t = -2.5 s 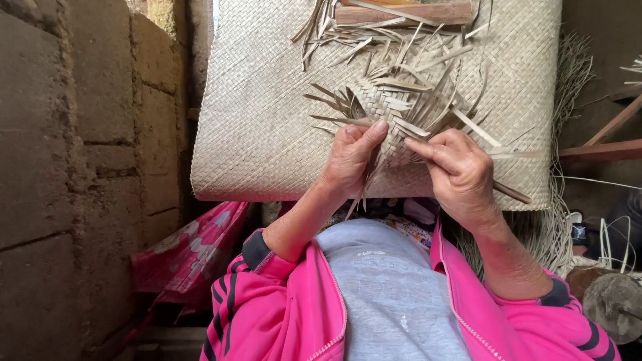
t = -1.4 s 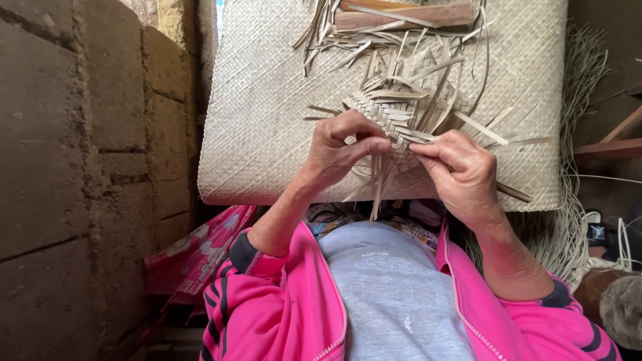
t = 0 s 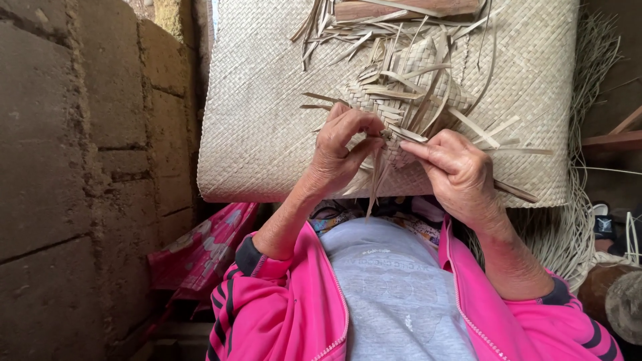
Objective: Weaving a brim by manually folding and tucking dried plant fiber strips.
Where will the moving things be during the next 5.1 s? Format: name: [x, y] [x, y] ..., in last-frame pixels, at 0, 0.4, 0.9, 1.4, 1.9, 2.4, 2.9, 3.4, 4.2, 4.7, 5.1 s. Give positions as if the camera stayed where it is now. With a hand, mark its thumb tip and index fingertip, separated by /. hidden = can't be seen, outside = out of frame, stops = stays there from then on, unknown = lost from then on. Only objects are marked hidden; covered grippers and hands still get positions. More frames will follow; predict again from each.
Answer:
slim weaving tool with wooden handle: [504, 188] [498, 202] [512, 221] [513, 205] [514, 187] [525, 198] [523, 195] [512, 195] [508, 195] [512, 194] [514, 192]
left hand: [387, 140]/[385, 126] [368, 135]/[364, 134] [397, 136]/[386, 145] [397, 138]/[376, 158] [379, 127]/[383, 130] [387, 132]/[390, 137] [393, 136]/[397, 141] [390, 127]/[397, 142] [391, 173]/[396, 171] [388, 150]/[383, 147] [387, 149]/[382, 147]
right hand: [418, 153]/[402, 144] [420, 156]/[398, 140] [443, 168]/[415, 150] [454, 171]/[450, 160] [428, 147]/[402, 130] [440, 162]/[410, 148] [436, 158]/[407, 151] [424, 156]/[413, 148] [422, 152]/[412, 144] [420, 156]/[413, 148] [419, 156]/[411, 148]

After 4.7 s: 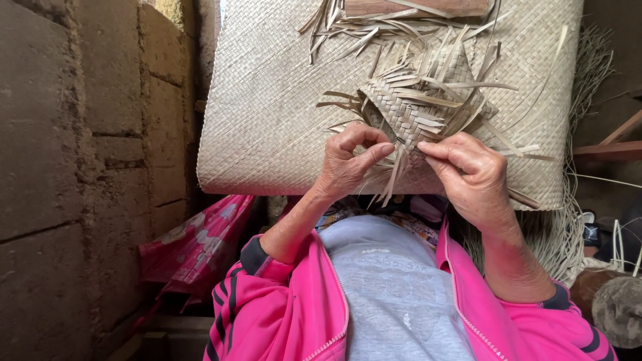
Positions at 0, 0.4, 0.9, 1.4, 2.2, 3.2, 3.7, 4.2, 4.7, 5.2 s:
partly woven fiber piece with loose strip ends: [421, 106] [421, 106] [420, 105] [417, 102] [413, 101] [421, 101] [428, 99] [409, 96] [411, 83] [413, 93]
slim weaving tool with wooden handle: [516, 197] [518, 195] [514, 192] [515, 200] [511, 223] [513, 227] [517, 225] [509, 225] [525, 232] [532, 229]
left hand: [393, 149]/[388, 145] [392, 148]/[387, 146] [397, 144]/[390, 137] [390, 138]/[382, 119] [395, 139]/[390, 138] [386, 135]/[388, 125] [381, 126]/[384, 116] [385, 131]/[392, 134] [379, 115]/[386, 115] [404, 143]/[398, 110]
right hand: [425, 156]/[419, 148] [424, 156]/[417, 148] [423, 157]/[414, 150] [429, 161]/[404, 143] [441, 174]/[407, 149] [447, 178]/[416, 154] [442, 183]/[409, 157] [433, 177]/[401, 150] [453, 187]/[423, 159] [451, 183]/[423, 149]

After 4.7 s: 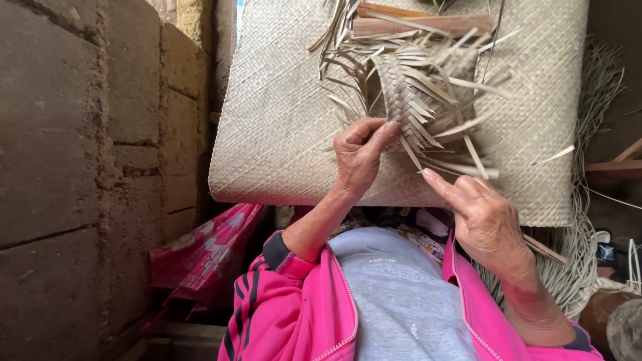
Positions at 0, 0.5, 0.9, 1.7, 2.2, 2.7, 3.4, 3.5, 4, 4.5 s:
partly woven fiber piece with loose strip ends: [419, 97] [421, 107] [412, 102] [406, 115] [412, 116] [420, 120] [415, 120] stops
slim weaving tool with wooden handle: [532, 243] [538, 239] [534, 227] [527, 206] [515, 198] [517, 194] [512, 193] stops
left hand: [388, 127]/[395, 128] [412, 155]/[406, 123] [400, 129]/[397, 132] [377, 124]/[378, 146] [394, 132]/[388, 150] [384, 141]/[384, 117] [399, 151]/[394, 145] stops
right hand: [460, 198]/[430, 170] [458, 193]/[430, 160] [484, 159]/[496, 147] [441, 166]/[418, 153] [434, 159]/[414, 155] [431, 155]/[426, 154] [426, 158]/[421, 156] [424, 157]/[419, 156] stops

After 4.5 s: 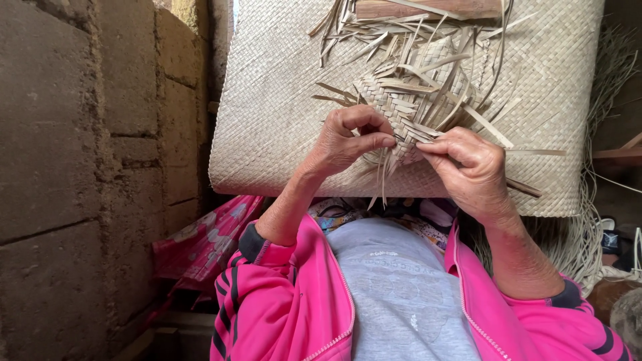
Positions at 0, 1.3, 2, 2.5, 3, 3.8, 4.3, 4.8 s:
slim weaving tool with wooden handle: [514, 185] [512, 206] [532, 222] [531, 200] [529, 188] [533, 198] [524, 195] [517, 196]
left hand: [398, 144]/[392, 137] [384, 140]/[379, 137] [404, 124]/[391, 135] [408, 139]/[401, 120] [389, 122]/[395, 131] [396, 128]/[399, 140] [396, 127]/[396, 146] [406, 136]/[399, 153]
right hand: [419, 150]/[417, 149] [431, 159]/[403, 138] [461, 173]/[424, 150] [439, 147]/[427, 128] [442, 147]/[417, 130] [447, 157]/[416, 145] [438, 159]/[415, 149] [430, 157]/[420, 153]

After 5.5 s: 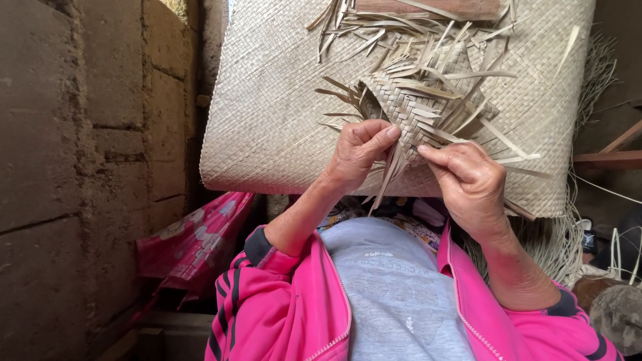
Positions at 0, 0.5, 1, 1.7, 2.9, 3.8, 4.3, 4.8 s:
slim weaving tool with wooden handle: [513, 207] [520, 197] [509, 211] [527, 199] [517, 201] stops
left hand: [399, 129]/[401, 140] [407, 136]/[402, 152] [402, 130]/[403, 143] [396, 123]/[395, 142] [397, 122]/[401, 141] [395, 146]/[405, 137] [391, 152]/[390, 147] [394, 144]/[392, 138]

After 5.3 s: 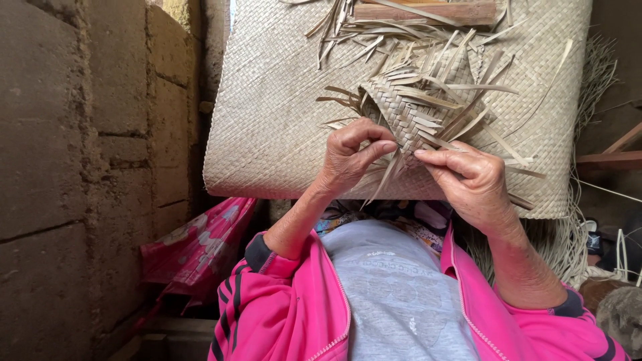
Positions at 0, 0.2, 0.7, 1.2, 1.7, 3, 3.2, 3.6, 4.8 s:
partly woven fiber piece with loose strip ends: [422, 109] [422, 107] [420, 102] [415, 100] [416, 98] [415, 102] [430, 109] [423, 110] [424, 115]
slim weaving tool with wooden handle: [518, 201] [516, 199] [521, 205] [492, 211] [504, 223] [551, 222] [560, 222] [560, 215] [540, 198]
left hand: [395, 146]/[393, 142] [399, 143]/[397, 133] [394, 137]/[388, 121] [396, 143]/[393, 149] [395, 136]/[398, 146] [406, 137]/[408, 131] [400, 126]/[405, 142] [391, 124]/[398, 134] [392, 132]/[398, 112]
right hand: [428, 163]/[418, 156] [425, 158]/[413, 150] [433, 162]/[414, 145] [412, 160]/[398, 143] [430, 168]/[399, 141] [458, 160]/[459, 134] [462, 169]/[449, 146] [469, 173]/[443, 149] [447, 154]/[438, 150]

